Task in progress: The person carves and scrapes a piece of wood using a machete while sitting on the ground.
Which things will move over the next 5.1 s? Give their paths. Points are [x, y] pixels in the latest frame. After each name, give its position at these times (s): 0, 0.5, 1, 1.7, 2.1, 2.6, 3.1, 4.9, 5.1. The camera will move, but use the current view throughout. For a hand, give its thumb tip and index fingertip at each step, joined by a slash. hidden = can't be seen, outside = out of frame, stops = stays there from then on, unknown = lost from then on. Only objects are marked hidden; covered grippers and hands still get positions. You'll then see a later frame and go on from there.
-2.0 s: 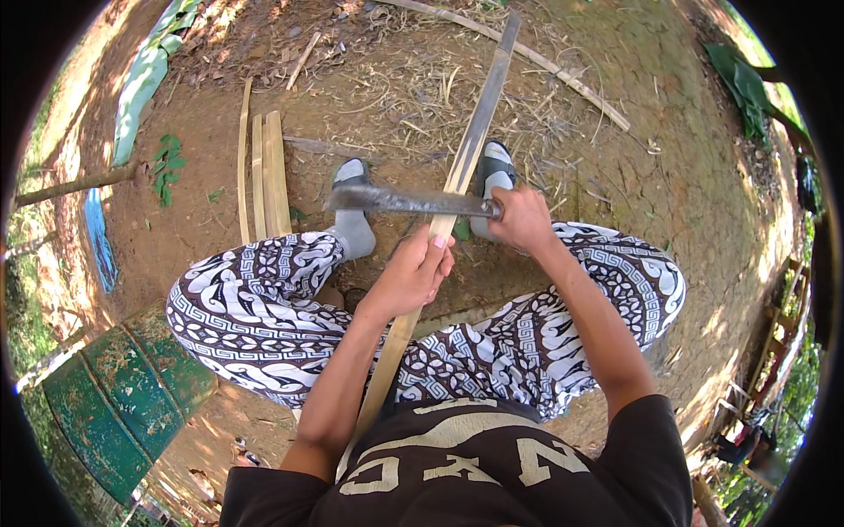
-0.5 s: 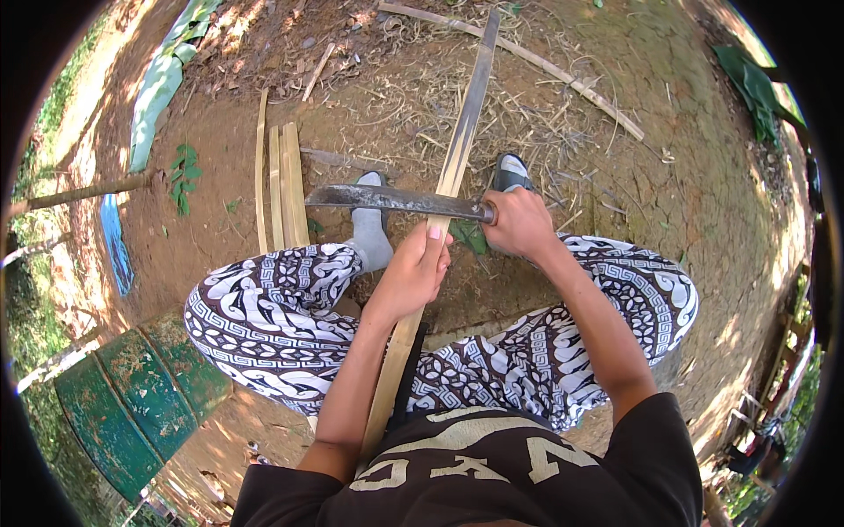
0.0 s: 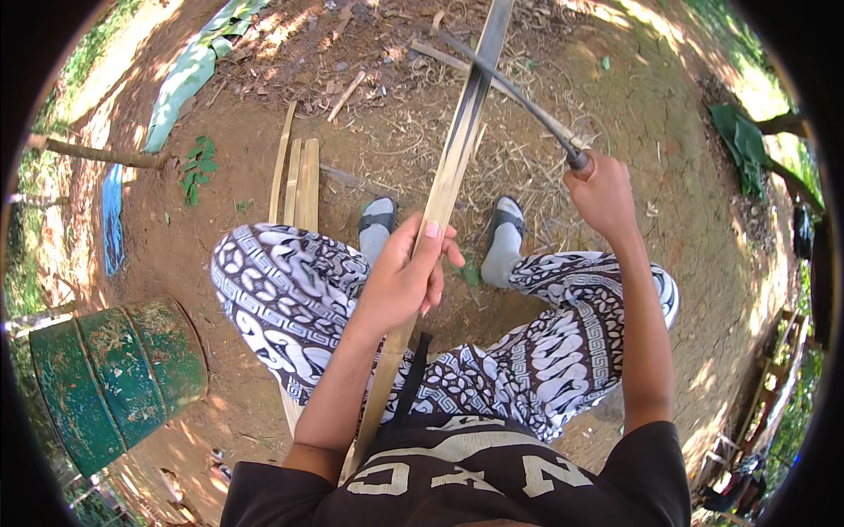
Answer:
machete: [527, 105] [400, 145] [411, 169] [401, 218] [512, 29] [399, 210] [540, 34] [409, 166] [396, 192]
long bamboo strip with dark skin: [438, 211] [439, 179] [434, 195] [428, 185] [431, 216] [405, 181] [424, 226] [405, 205] [399, 220]
left hand: [438, 223]/[455, 238] [438, 175]/[470, 187] [436, 202]/[457, 213] [428, 222]/[433, 250] [430, 242]/[448, 241] [414, 227]/[433, 245] [423, 246]/[438, 238] [406, 221]/[426, 222] [403, 218]/[422, 225]
right hand: [576, 174]/[581, 177] [526, 157]/[527, 150] [509, 170]/[514, 163] [497, 204]/[503, 193] [553, 110]/[559, 107] [499, 206]/[505, 194] [556, 107]/[565, 115] [516, 180]/[523, 179] [506, 198]/[512, 186]

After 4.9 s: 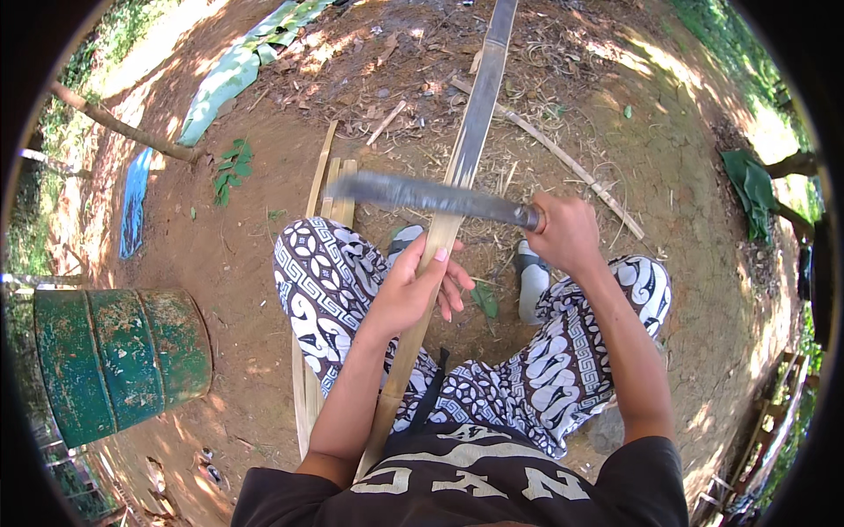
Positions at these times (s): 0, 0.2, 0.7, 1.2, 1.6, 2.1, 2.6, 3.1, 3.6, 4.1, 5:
machete: [446, 199] [432, 221] [552, 95] [419, 225] [544, 100] [428, 217] [472, 167] [429, 180] [324, 226] [319, 283] [429, 201]
long bamboo strip with dark skin: [443, 233] [437, 246] [454, 254] [438, 244] [450, 255] [438, 238] [439, 236] [430, 224] [307, 311] [268, 320] [420, 219]
left hand: [444, 247]/[459, 250] [442, 245]/[456, 253] [454, 270]/[463, 277] [443, 245]/[461, 246] [451, 272]/[463, 276] [443, 242]/[458, 244] [445, 256]/[454, 257] [425, 246]/[447, 247] [312, 335]/[342, 324] [288, 361]/[322, 342] [431, 205]/[452, 220]
right hand: [538, 219]/[545, 219] [528, 235]/[535, 225] [563, 165]/[569, 168] [513, 233]/[518, 223] [566, 158]/[576, 164] [521, 233]/[525, 224] [531, 188]/[537, 183] [519, 208]/[531, 203] [412, 215]/[425, 207] [390, 241]/[394, 233] [525, 217]/[532, 210]

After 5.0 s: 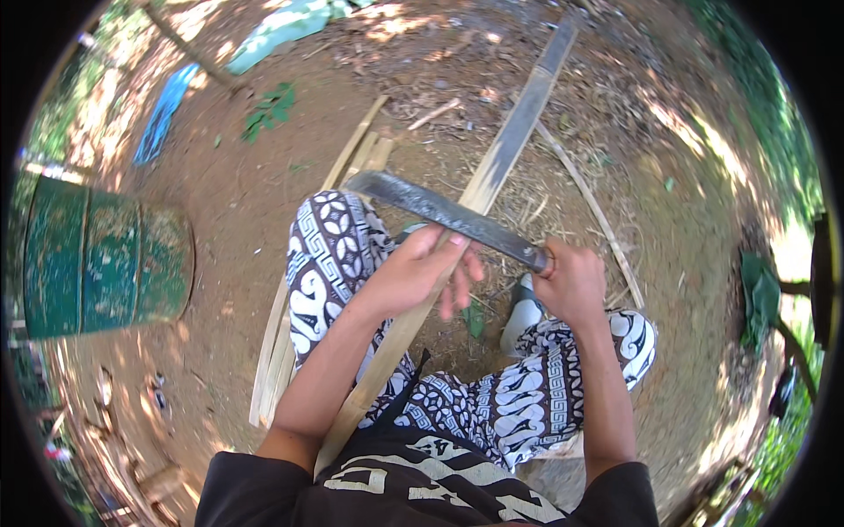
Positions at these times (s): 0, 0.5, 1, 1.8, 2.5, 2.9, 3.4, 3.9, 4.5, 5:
machete: [459, 219] [455, 232] [450, 208] [426, 234] [431, 212] [414, 237] [588, 134] [414, 221] [594, 132] [416, 221]
long bamboo strip with dark skin: [448, 240] [478, 214] [455, 238] [439, 264] [452, 248] [466, 227] [447, 250] [474, 217] [455, 251] [455, 253]
left hand: [465, 231]/[478, 250] [458, 257]/[471, 268] [450, 236]/[469, 249] [452, 245]/[461, 260] [459, 244]/[466, 251] [461, 261]/[461, 275] [447, 264]/[452, 266] [461, 250]/[470, 261] [449, 263]/[458, 271] [459, 251]/[470, 265]
right hand: [545, 267]/[554, 263] [532, 255]/[544, 250] [531, 257]/[540, 255] [507, 250]/[519, 243] [516, 257]/[526, 251] [500, 266]/[509, 255] [588, 199]/[589, 207] [503, 258]/[514, 251] [594, 194]/[594, 202] [505, 256]/[513, 249]

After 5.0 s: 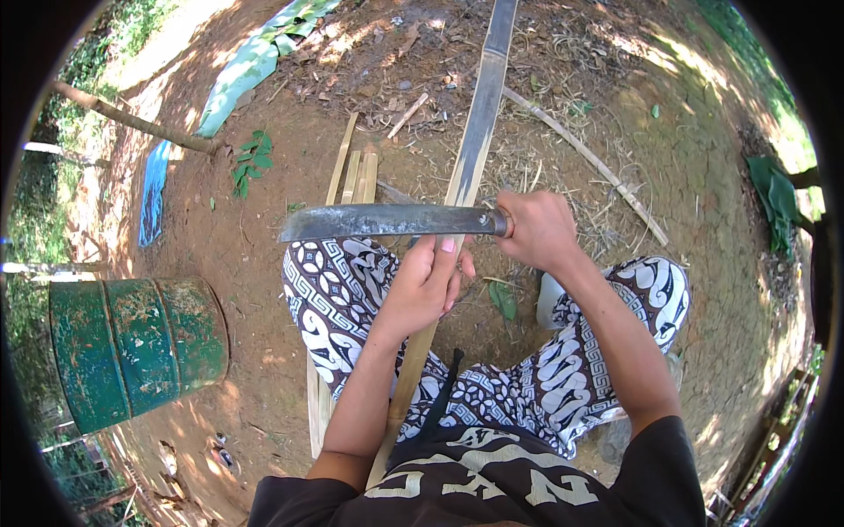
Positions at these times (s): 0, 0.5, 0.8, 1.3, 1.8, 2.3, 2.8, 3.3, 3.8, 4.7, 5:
machete: [409, 220] [415, 226] [523, 98] [406, 234] [563, 69] [405, 212] [615, 66] [559, 134] [408, 215] [424, 210] [429, 227]
long bamboo strip with dark skin: [451, 240] [450, 244] [440, 228] [452, 209] [450, 238] [445, 236] [448, 230] [460, 224] [447, 237] [453, 236] [457, 247]
left hand: [453, 237]/[470, 247] [453, 246]/[462, 256] [442, 241]/[458, 240] [451, 247]/[458, 265] [449, 255]/[464, 252] [444, 238]/[466, 247] [445, 246]/[466, 254] [457, 237]/[478, 242] [451, 247]/[454, 245] [461, 244]/[468, 239] [458, 254]/[459, 257]
right hand: [507, 228]/[512, 218] [500, 222]/[507, 213] [550, 167]/[557, 174] [497, 236]/[504, 225] [572, 131]/[578, 143] [504, 224]/[511, 215] [614, 120]/[617, 129] [560, 173]/[567, 182] [499, 223]/[506, 211] [516, 223]/[522, 216] [517, 225]/[522, 215]

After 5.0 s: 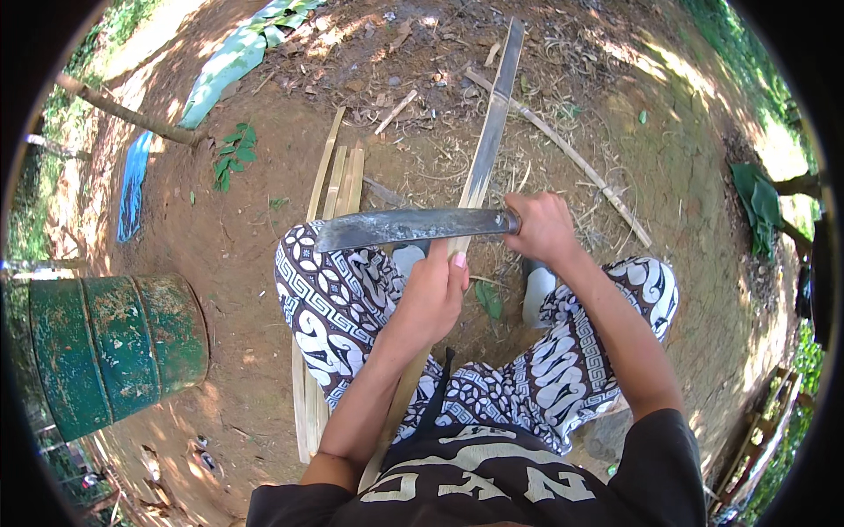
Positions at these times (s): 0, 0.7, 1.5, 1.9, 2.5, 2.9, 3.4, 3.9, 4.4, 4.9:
machete: [425, 224] [425, 188] [436, 220] [575, 114] [527, 111] [533, 95] [554, 109] [554, 128] [547, 125] [387, 303]
long bamboo strip with dark skin: [458, 245] [455, 231] [475, 244] [475, 249] [506, 218] [476, 192] [482, 213] [467, 258] [457, 243] [452, 261]
left hand: [459, 253]/[459, 255] [469, 237]/[476, 239] [484, 246]/[488, 256] [476, 261]/[482, 276] [500, 225]/[505, 237] [472, 200]/[468, 209] [465, 216]/[466, 217] [455, 248]/[479, 261] [445, 247]/[471, 258] [437, 238]/[450, 245]
right hand: [513, 224]/[518, 215] [522, 214]/[528, 209] [526, 236]/[534, 227] [585, 175]/[587, 180] [569, 200]/[568, 200] [536, 196]/[542, 214] [519, 197]/[508, 205] [507, 193]/[504, 194] [519, 201]/[542, 233] [482, 308]/[488, 294]

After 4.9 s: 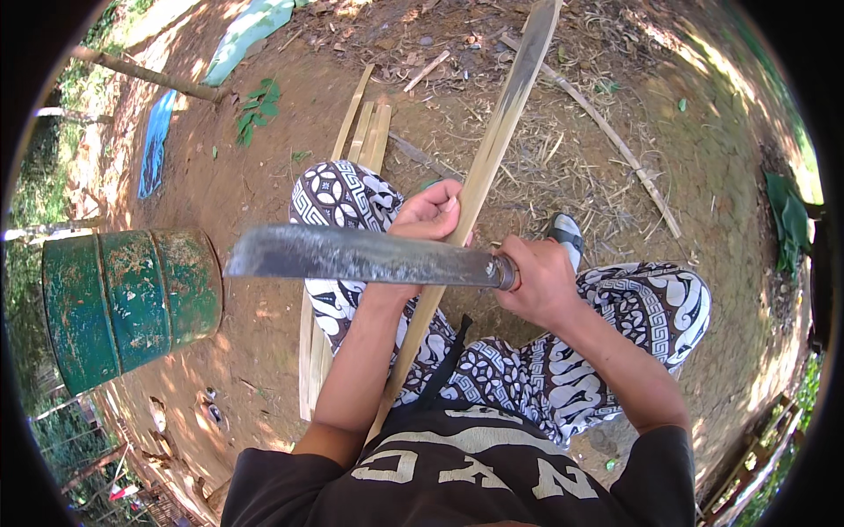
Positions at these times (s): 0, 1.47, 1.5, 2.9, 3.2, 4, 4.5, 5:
machete: [396, 260] [434, 191] [436, 177] [676, 83] [610, 60] [454, 124] [393, 236] [370, 293]
long bamboo strip with dark skin: [467, 217] [457, 232] [461, 224] [474, 233] [477, 220] [464, 190] [461, 196] [438, 203]
left hand: [452, 191]/[466, 200] [449, 189]/[467, 212] [451, 189]/[467, 212] [463, 232]/[465, 263] [467, 233]/[476, 269] [452, 201]/[467, 231] [438, 187]/[456, 231] [431, 182]/[437, 229]
right hand: [497, 273]/[504, 259] [541, 198]/[555, 195] [547, 192]/[561, 188] [665, 135]/[662, 153] [605, 148]/[615, 168] [548, 195]/[560, 189] [505, 238]/[513, 223] [473, 261]/[486, 260]

